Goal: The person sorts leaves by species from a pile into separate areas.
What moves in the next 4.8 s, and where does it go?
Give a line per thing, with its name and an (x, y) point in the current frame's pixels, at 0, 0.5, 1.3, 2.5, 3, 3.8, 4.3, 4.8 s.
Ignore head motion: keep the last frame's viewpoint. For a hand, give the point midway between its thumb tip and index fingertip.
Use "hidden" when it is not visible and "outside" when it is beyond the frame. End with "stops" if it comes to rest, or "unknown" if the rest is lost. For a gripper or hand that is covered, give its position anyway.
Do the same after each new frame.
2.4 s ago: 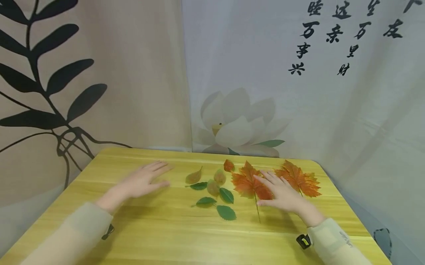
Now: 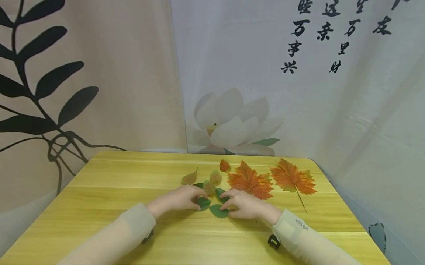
small green leaf: (204, 204) (204, 204) (204, 204) (200, 200) (194, 194) (166, 180) (133, 167) (116, 169)
small green leaf: (219, 211) (218, 205) (215, 198) (219, 213) stops
left hand: (200, 204) (201, 204) (202, 205) (197, 200) (192, 193) (164, 178) (132, 163) (114, 167)
right hand: (220, 211) (218, 204) (215, 191) (217, 209) stops

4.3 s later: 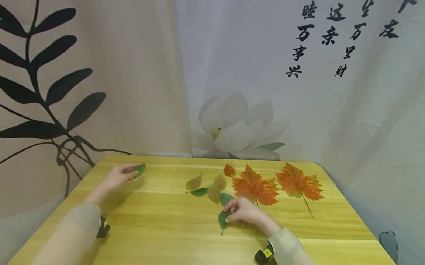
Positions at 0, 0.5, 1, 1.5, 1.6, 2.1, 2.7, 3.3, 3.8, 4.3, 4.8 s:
small green leaf: (138, 171) (122, 173) (124, 180) stops
small green leaf: (223, 219) (223, 220) (223, 219) (223, 220) (223, 220) (222, 219) (221, 207) (207, 191) (193, 180) (179, 175) (164, 173)
left hand: (137, 167) (120, 171) (122, 178) stops
right hand: (220, 216) (220, 216) (220, 216) (220, 216) (220, 216) (219, 215) (217, 201) (204, 187) (190, 176) (176, 172) (161, 170)

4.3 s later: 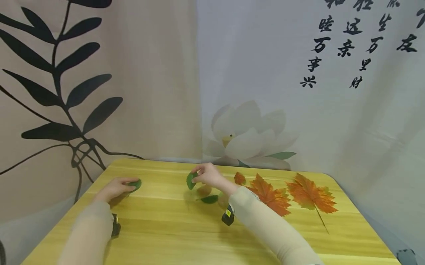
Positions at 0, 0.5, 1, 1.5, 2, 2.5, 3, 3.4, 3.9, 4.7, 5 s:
small green leaf: (191, 180) (176, 178) (164, 180) (157, 184) (154, 187) (150, 187) stops
left hand: (134, 184) (134, 184) (133, 184) (134, 184) (134, 184) (134, 183) (135, 182) (133, 180) (131, 174) (185, 182) (202, 188)
right hand: (187, 177) (173, 175) (160, 178) (153, 182) (152, 186) (148, 187) (145, 185) (151, 181) (171, 177) (228, 191) (237, 197)

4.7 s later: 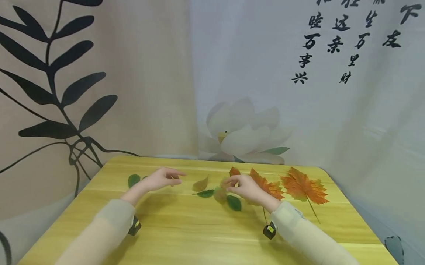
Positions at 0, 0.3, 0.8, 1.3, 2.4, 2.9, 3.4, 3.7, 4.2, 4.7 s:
small green leaf: (234, 202) (234, 202) (234, 202) (234, 203) (239, 201) (241, 208) stops
left hand: (180, 178) (196, 184) (207, 188) (208, 192) (204, 193) (205, 197) (206, 201) (206, 201) (205, 191) (200, 187)
right hand: (221, 186) (231, 192) (234, 195) (229, 198) (234, 199) (235, 206) stops

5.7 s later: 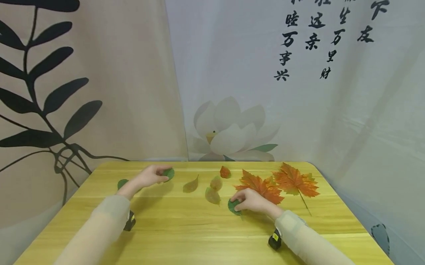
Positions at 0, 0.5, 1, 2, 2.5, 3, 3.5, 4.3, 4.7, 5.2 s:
small green leaf: (168, 174) (162, 178) (160, 180) (156, 184) (156, 185) stops
small green leaf: (234, 207) (239, 208) (245, 213) (250, 218) (248, 216) (239, 196) (219, 183) (190, 172) (177, 171) (168, 178)
left hand: (166, 172) (161, 176) (159, 179) (155, 183) (155, 184) (154, 184) stops
right hand: (228, 205) (233, 206) (239, 211) (244, 216) (242, 214) (233, 196) (214, 182) (185, 171) (173, 170) (164, 177)

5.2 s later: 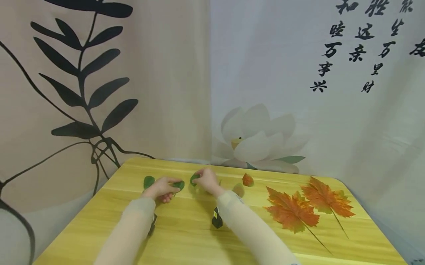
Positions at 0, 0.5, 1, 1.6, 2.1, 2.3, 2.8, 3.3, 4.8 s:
small green leaf: (195, 180) (193, 187) (192, 188) (195, 191) stops
small yellow-orange leaf: (236, 201) (236, 201) (236, 201) (236, 201) (236, 201) (236, 201) (236, 201) (234, 199) (252, 208)
left hand: (176, 185) (177, 185) (177, 184) (177, 176) (207, 180) (210, 184) (212, 191) (210, 192) (218, 182)
right hand: (190, 177) (188, 186) (188, 186) (201, 178) (231, 192) (236, 201) (231, 203) (228, 207) (247, 200)

